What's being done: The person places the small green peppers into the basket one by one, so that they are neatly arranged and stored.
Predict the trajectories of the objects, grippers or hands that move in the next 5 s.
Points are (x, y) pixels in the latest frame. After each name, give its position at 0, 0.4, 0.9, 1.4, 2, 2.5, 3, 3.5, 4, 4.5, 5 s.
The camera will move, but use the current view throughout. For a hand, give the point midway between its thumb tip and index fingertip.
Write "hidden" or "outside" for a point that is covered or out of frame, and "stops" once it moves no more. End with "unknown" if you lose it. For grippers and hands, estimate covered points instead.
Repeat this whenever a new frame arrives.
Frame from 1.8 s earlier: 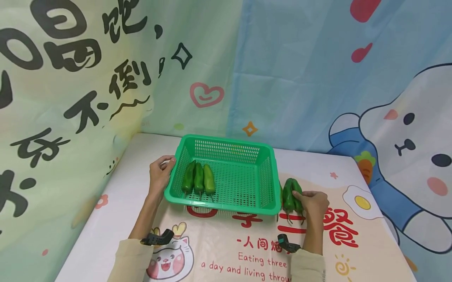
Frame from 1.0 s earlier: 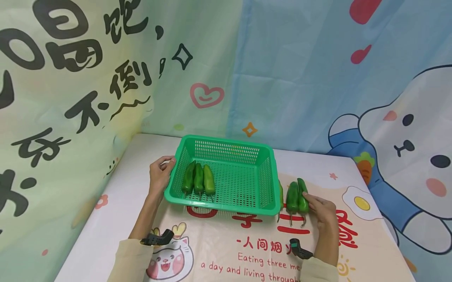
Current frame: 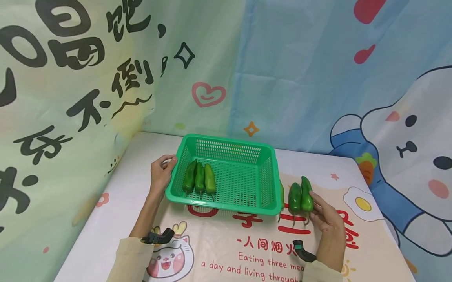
slender green pepper: (307, 194) (307, 194) (307, 193) (305, 191) (299, 188) (295, 184) (289, 180) (281, 175) (269, 170) (255, 169) (243, 168)
right hand: (312, 192) (313, 192) (313, 191) (311, 189) (306, 185) (301, 182) (296, 178) (287, 173) (275, 168) (262, 167) (250, 167)

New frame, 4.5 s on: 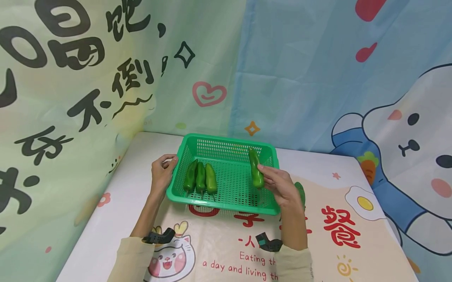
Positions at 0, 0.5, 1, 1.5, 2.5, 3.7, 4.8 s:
slender green pepper: (256, 168) (244, 168) (238, 169) (234, 171) (224, 177) (221, 181) (221, 180)
right hand: (263, 167) (251, 166) (245, 167) (240, 170) (231, 174) (233, 175) (267, 171)

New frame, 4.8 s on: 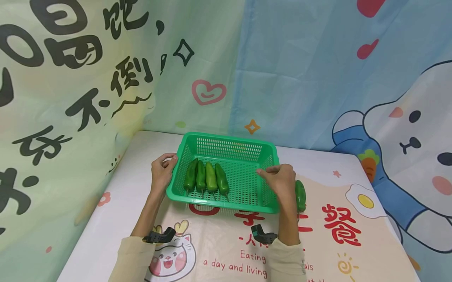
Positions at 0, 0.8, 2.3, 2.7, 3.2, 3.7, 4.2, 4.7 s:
right hand: (267, 169) (287, 169) (310, 198) (303, 196) (302, 196) (303, 194) (301, 192) (299, 189)

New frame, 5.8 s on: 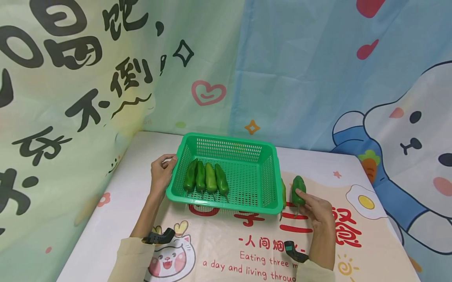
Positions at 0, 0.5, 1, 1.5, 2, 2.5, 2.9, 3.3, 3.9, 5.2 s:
plump dark green pepper: (298, 191) (298, 187) (297, 185) (295, 181) (287, 180) (278, 176) (274, 174) (269, 172) (257, 171) (236, 175)
right hand: (302, 188) (299, 183) (299, 182) (297, 180) (289, 178) (282, 176) (279, 173) (274, 172) (263, 171) (243, 177)

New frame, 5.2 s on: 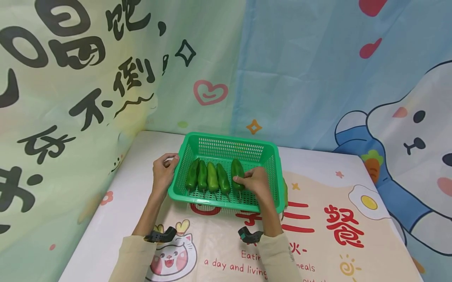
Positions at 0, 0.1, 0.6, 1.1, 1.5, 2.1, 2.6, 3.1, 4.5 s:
right hand: (244, 176) (244, 179) (240, 179) (240, 180) (243, 182) (244, 181) (257, 178) (284, 174) (290, 194)

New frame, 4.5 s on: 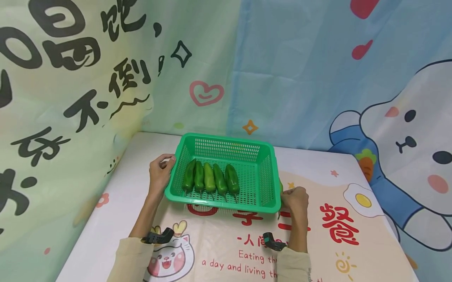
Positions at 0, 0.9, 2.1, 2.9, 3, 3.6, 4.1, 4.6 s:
light green pepper: (281, 190) (284, 188) (289, 177) (271, 172) (271, 172) (258, 171) (250, 173) hidden
right hand: (286, 193) (287, 189) (293, 176) (277, 172) (276, 172) (264, 172) (256, 176) unknown

